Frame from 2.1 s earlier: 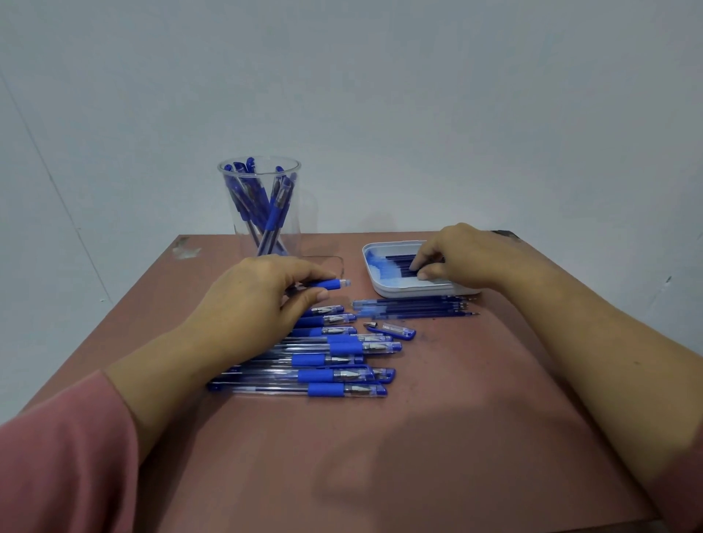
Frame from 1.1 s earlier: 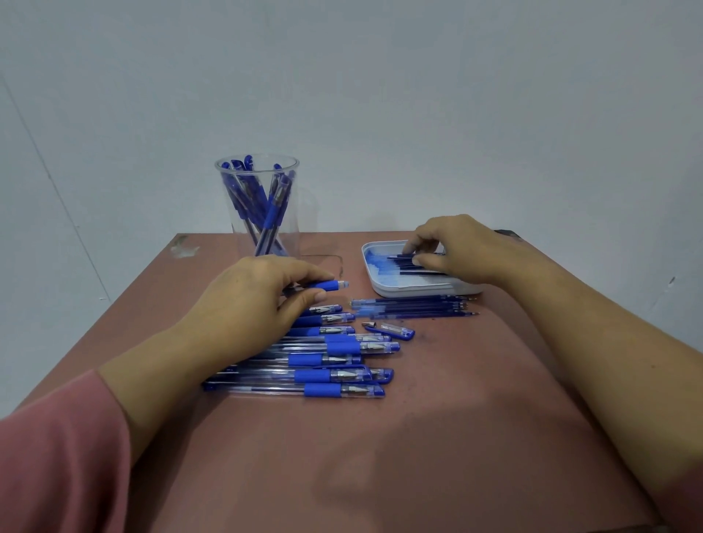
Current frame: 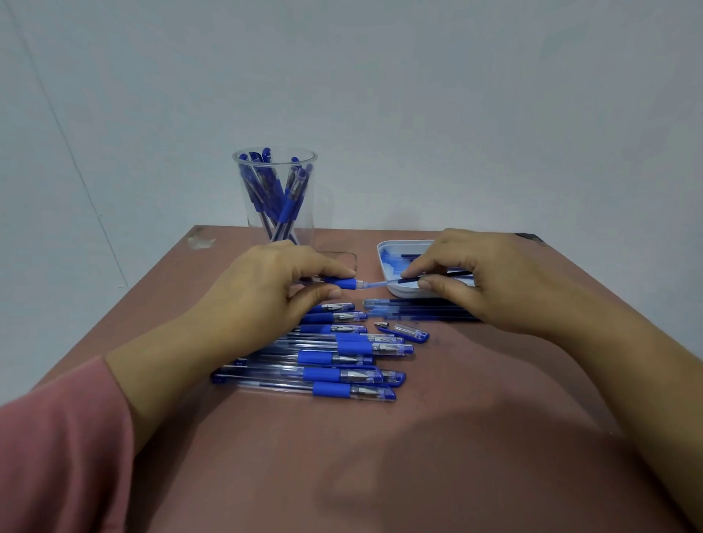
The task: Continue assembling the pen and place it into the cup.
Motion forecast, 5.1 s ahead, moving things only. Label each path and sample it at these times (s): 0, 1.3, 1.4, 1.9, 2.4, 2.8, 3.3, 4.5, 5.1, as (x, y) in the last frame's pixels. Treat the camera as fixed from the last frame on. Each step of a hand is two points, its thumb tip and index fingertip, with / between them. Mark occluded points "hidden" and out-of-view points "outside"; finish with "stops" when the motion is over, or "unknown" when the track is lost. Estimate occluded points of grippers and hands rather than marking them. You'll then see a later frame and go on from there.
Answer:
blue ink refill: (409, 280) (399, 277) (398, 278) (381, 280) hidden hidden hidden hidden hidden
silver metal pen tip: (382, 325) (382, 325) (382, 325) (382, 325) (382, 325) (378, 325) (374, 324) (401, 276) (402, 275)
right hand: (425, 281)/(403, 279) (401, 289)/(391, 266) (406, 285)/(404, 274) (391, 283)/(388, 277) (390, 311)/(377, 303) (373, 322)/(373, 319) (369, 326)/(370, 321) (403, 277)/(390, 275) (402, 285)/(396, 270)

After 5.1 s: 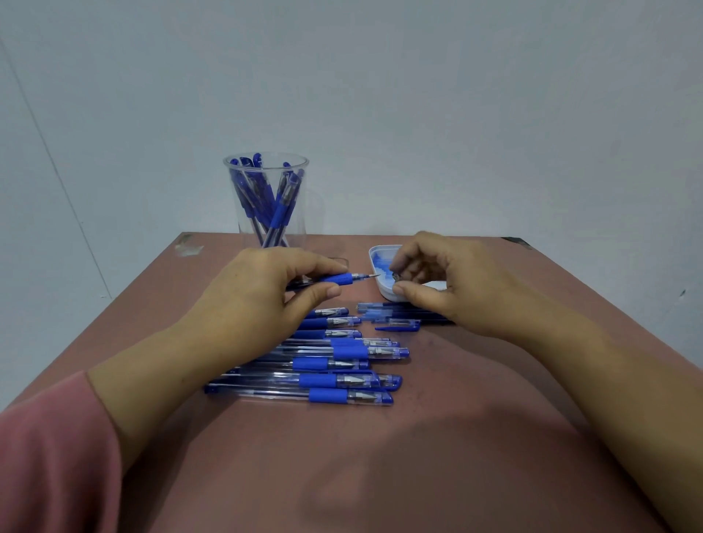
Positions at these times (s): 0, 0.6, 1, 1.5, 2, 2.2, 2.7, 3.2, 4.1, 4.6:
silver metal pen tip: (395, 278) (377, 281) (374, 283) (374, 282) (373, 284) (372, 286) (371, 286) (372, 287) (366, 279) hidden
clear and blue pen cap: (401, 324) (401, 324) (401, 324) (401, 324) (401, 324) (401, 324) (401, 324) (401, 324) (399, 322) (375, 287)
left hand: (339, 287)/(354, 264) (344, 294)/(359, 271) (344, 292)/(359, 271) (348, 291)/(362, 269) (349, 292)/(362, 270) (348, 295)/(363, 272) (346, 296)/(364, 271) (344, 298)/(366, 272) (342, 290)/(359, 262) (347, 296)/(361, 272)
right hand: (396, 288)/(391, 273) (378, 286)/(373, 267) (373, 291)/(369, 266) (373, 283)/(371, 275) (375, 294)/(368, 265) (374, 282)/(375, 283) (377, 295)/(369, 272) (374, 287)/(374, 280) (400, 329)/(404, 325) (383, 290)/(376, 283)

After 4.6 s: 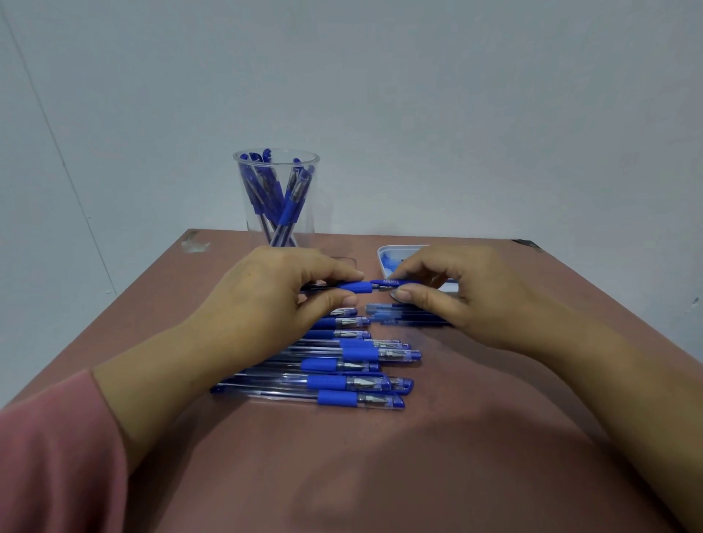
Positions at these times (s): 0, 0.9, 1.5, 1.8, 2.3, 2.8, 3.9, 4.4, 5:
clear pen with blue grip: (353, 288) (353, 284) (359, 285) (401, 261) (397, 181) (303, 148) hidden (345, 293) hidden
clear and blue pen cap: (393, 286) (391, 281) (409, 278) (455, 241) (470, 173) (338, 111) hidden hidden hidden
clear pen with blue grip: (351, 354) (351, 354) (351, 354) (351, 354) (351, 354) (351, 354) (355, 329) (345, 292) (336, 294)
clear and blue pen cap: (404, 356) (404, 356) (404, 356) (404, 356) (404, 356) (404, 356) (398, 319) (389, 287) (399, 289)
left hand: (359, 296)/(373, 271) (359, 294)/(365, 269) (369, 294)/(367, 250) (371, 342)/(347, 254) (372, 370)/(334, 292) (371, 375)/(334, 291) (374, 355)/(335, 279) (360, 295)/(367, 275) (337, 298)/(361, 273)
right hand: (395, 291)/(387, 284) (395, 289)/(394, 278) (391, 284)/(386, 271) (437, 253)/(433, 241) (439, 190)/(442, 168) (333, 120)/(316, 112) (386, 326)/(383, 318) (385, 297)/(382, 280) (411, 285)/(405, 279)

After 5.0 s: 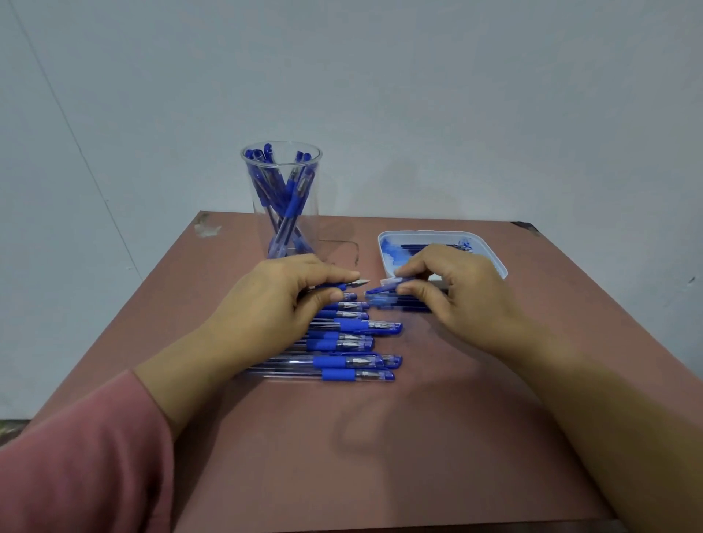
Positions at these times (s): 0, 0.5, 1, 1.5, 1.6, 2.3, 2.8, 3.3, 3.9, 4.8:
clear pen with blue grip: (336, 287) (341, 282) (349, 290) (347, 291) (348, 290) (349, 284) (352, 284) (339, 282) (342, 284) (343, 288)
clear and blue pen cap: (391, 285) (398, 319) stops
silver metal pen tip: (359, 282) (367, 279) (373, 289) (375, 290) (376, 289) (372, 285) (377, 283) (419, 308) (411, 309) (397, 310)
blue ink refill: hidden hidden hidden hidden hidden hidden hidden (367, 280) (370, 285) (380, 288)
right hand: (403, 278)/(398, 272) (403, 314)/(401, 316) (372, 286)/(373, 295) (373, 297)/(375, 288) (373, 296)/(376, 285) (377, 282)/(370, 275) (372, 287)/(364, 275) (421, 300)/(408, 302) (410, 298)/(388, 285) (392, 290)/(374, 286)

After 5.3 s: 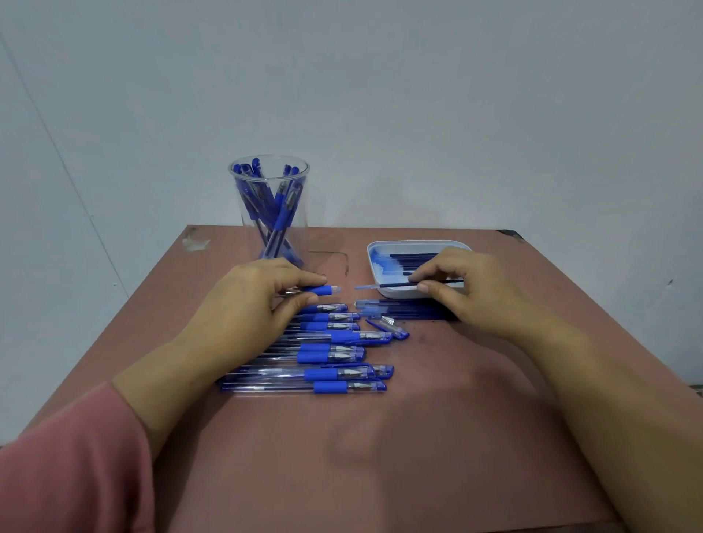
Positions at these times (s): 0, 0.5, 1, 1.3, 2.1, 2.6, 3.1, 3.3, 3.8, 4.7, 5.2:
clear pen with blue grip: (319, 291) (319, 291) (314, 289) (314, 289) (318, 280) (317, 283) (333, 297) (331, 294) (338, 302) (333, 296) (334, 296)
silver metal pen tip: (388, 321) (388, 321) (388, 321) (388, 321) (388, 321) (388, 321) (388, 321) (388, 321) (388, 321) (403, 323) (405, 314)
blue ink refill: (406, 285) (410, 301) (410, 301) (410, 301) hidden hidden hidden hidden hidden hidden hidden
blue ink refill: hidden hidden (418, 273) (419, 253) (393, 290) (391, 295) (385, 297) (383, 292) (365, 299) hidden hidden
left hand: (314, 295)/(327, 274) (314, 296)/(327, 275) (310, 293)/(324, 273) (310, 293)/(325, 272) (313, 287)/(324, 267) (315, 288)/(326, 267) (329, 302)/(340, 282) (328, 295)/(338, 278) (333, 305)/(346, 284) (332, 299)/(343, 280) (329, 302)/(341, 280)
right hand: (419, 285)/(409, 282) (412, 289)/(405, 279) (433, 272)/(429, 269) (429, 257)/(426, 257) (409, 300)/(401, 292) (406, 304)/(396, 297) (381, 304)/(372, 277) (399, 295)/(393, 288) (382, 303)/(361, 289) (402, 326)/(395, 317) (403, 314)/(404, 318)

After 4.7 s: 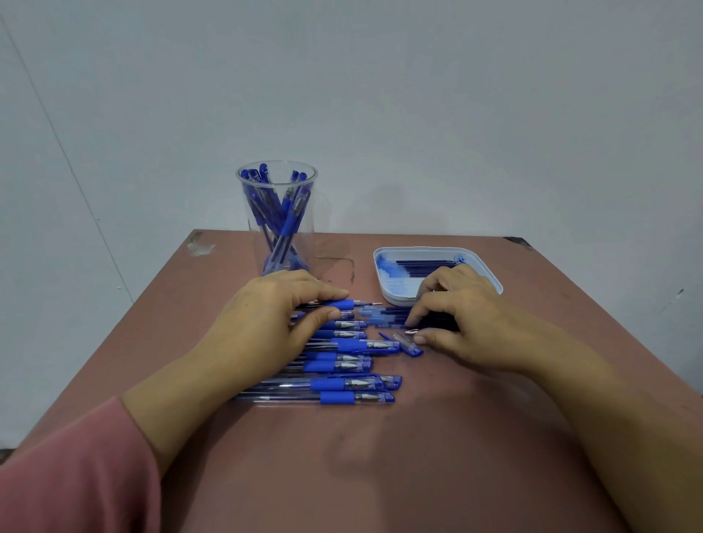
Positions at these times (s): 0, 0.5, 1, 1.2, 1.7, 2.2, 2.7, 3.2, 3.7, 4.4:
silver metal pen tip: (412, 332) (413, 323) (402, 317) (402, 315) (396, 307) (376, 311) (375, 310) stops
right hand: (410, 335)/(403, 326) (411, 323)/(412, 328) (403, 320)/(391, 308) (405, 320)/(389, 305) (399, 312)/(382, 291) (375, 316)/(369, 302) (370, 317)/(360, 287) (373, 310)/(375, 304) (369, 315)/(364, 290) (372, 306)/(368, 302)

